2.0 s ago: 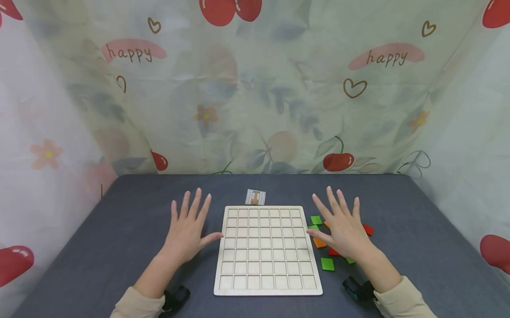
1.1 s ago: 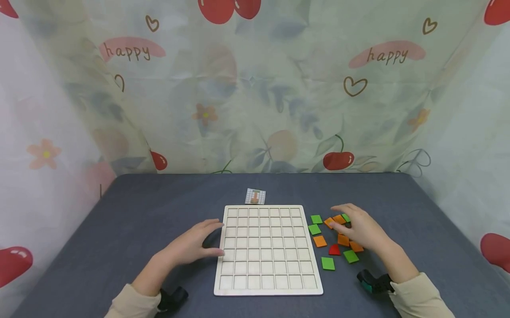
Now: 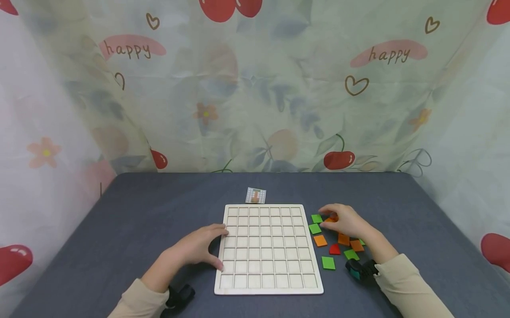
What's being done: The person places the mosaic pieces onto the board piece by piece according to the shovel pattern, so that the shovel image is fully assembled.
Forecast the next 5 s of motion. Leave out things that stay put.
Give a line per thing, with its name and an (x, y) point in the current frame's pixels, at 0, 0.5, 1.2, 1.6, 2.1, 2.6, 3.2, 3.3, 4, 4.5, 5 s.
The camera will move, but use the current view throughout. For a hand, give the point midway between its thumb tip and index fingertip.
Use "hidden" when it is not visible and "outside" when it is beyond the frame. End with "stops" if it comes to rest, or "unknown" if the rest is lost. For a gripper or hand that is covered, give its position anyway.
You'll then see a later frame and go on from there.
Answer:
green square tile: (316, 218) (316, 218) (317, 218) (317, 218) (309, 213) (296, 212) (282, 210) (280, 210) (275, 210) stops
right hand: (317, 216) (316, 217) (316, 217) (316, 217) (308, 211) (295, 210) (282, 209) (280, 209) (274, 209) (284, 206) (310, 217)

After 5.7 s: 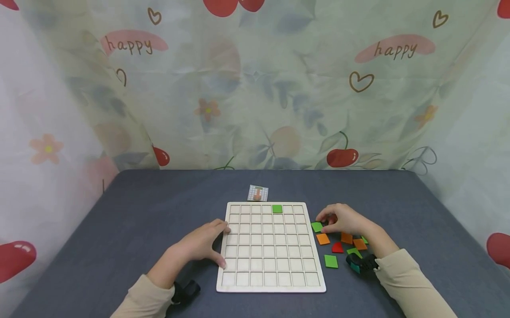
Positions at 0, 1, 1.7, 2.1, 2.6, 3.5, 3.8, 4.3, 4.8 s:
green square tile: (317, 227) (317, 225) (308, 211) (292, 207) (278, 205) (266, 208) stops
right hand: (316, 224) (315, 224) (307, 210) (293, 207) (279, 204) (266, 206) (267, 207) (283, 199) (328, 201)

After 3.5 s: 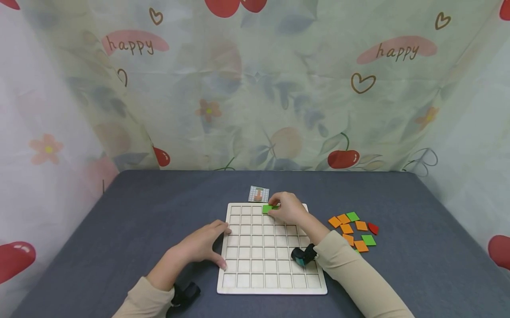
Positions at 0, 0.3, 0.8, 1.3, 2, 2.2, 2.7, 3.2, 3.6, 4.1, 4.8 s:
green square tile: (353, 216) (353, 216) (353, 216) (353, 216) (353, 216) (352, 216) (351, 216) (346, 206) (335, 203) (318, 206) (295, 206)
right hand: (267, 207) (268, 208) (284, 200) (329, 202) (348, 215) (348, 215) (346, 216) (340, 206) (330, 203) (310, 205) (292, 207)

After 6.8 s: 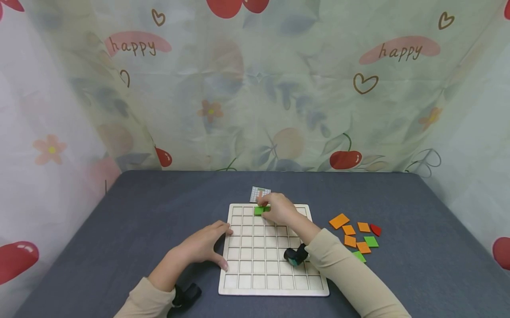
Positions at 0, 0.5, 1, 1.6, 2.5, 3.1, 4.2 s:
orange square tile: (335, 223) (335, 223) (335, 223) (335, 223) (336, 223) (329, 217) (302, 216)
right hand: (259, 209) (259, 209) (279, 202) (322, 204) (330, 223) (323, 217) (296, 217)

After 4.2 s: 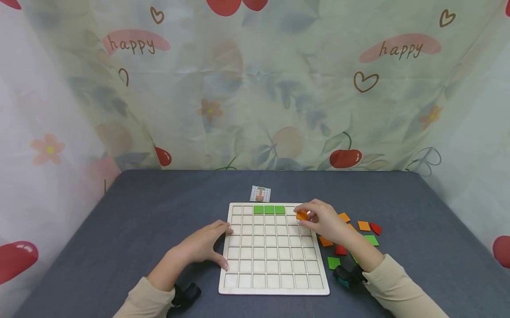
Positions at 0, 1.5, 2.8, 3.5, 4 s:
orange square tile: (302, 216) (275, 218) (270, 219) stops
right hand: (296, 216) (275, 217) (271, 216) (312, 219) (322, 236)

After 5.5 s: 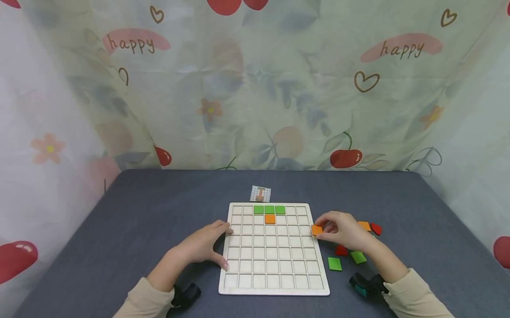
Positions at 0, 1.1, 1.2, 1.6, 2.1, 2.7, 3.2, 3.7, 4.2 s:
orange square tile: (316, 231) (294, 225) (292, 225) (283, 226) (274, 228) stops
right hand: (314, 229) (293, 225) (290, 225) (282, 226) (274, 227) (270, 227) (269, 227) (269, 227) (291, 218)

